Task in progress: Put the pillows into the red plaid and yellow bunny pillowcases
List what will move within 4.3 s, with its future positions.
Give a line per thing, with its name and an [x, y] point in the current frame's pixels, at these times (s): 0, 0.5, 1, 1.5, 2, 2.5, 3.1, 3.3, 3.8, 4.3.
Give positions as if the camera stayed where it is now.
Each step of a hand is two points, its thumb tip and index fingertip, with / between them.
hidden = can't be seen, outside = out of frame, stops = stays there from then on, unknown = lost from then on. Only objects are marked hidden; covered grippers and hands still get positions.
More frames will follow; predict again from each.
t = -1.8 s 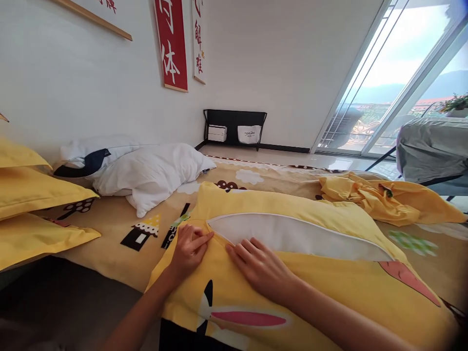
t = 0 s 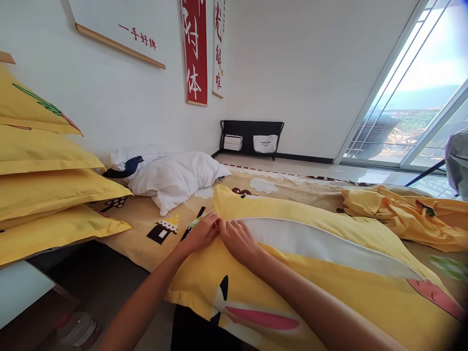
yellow bunny pillowcase with white pillow inside: [307, 263] [310, 271] [302, 268] [302, 266] [311, 268] [314, 273] [322, 277] [317, 279] [308, 275] [293, 274]
left hand: [221, 226]/[222, 228] [212, 244]/[216, 242] [210, 244]/[216, 244] [230, 238]/[238, 238] [218, 250]/[227, 250] [210, 250]/[221, 258] [310, 287]/[310, 275] [331, 291]/[325, 292] [292, 272]/[293, 280] [439, 348]/[422, 343]
right hand: [229, 230]/[224, 232] [226, 251]/[222, 256] [239, 251]/[237, 262] [246, 236]/[249, 243] [270, 255]/[275, 271] [311, 278]/[322, 303] [347, 284]/[352, 304] [351, 291]/[358, 311] [405, 304]/[417, 326] outside

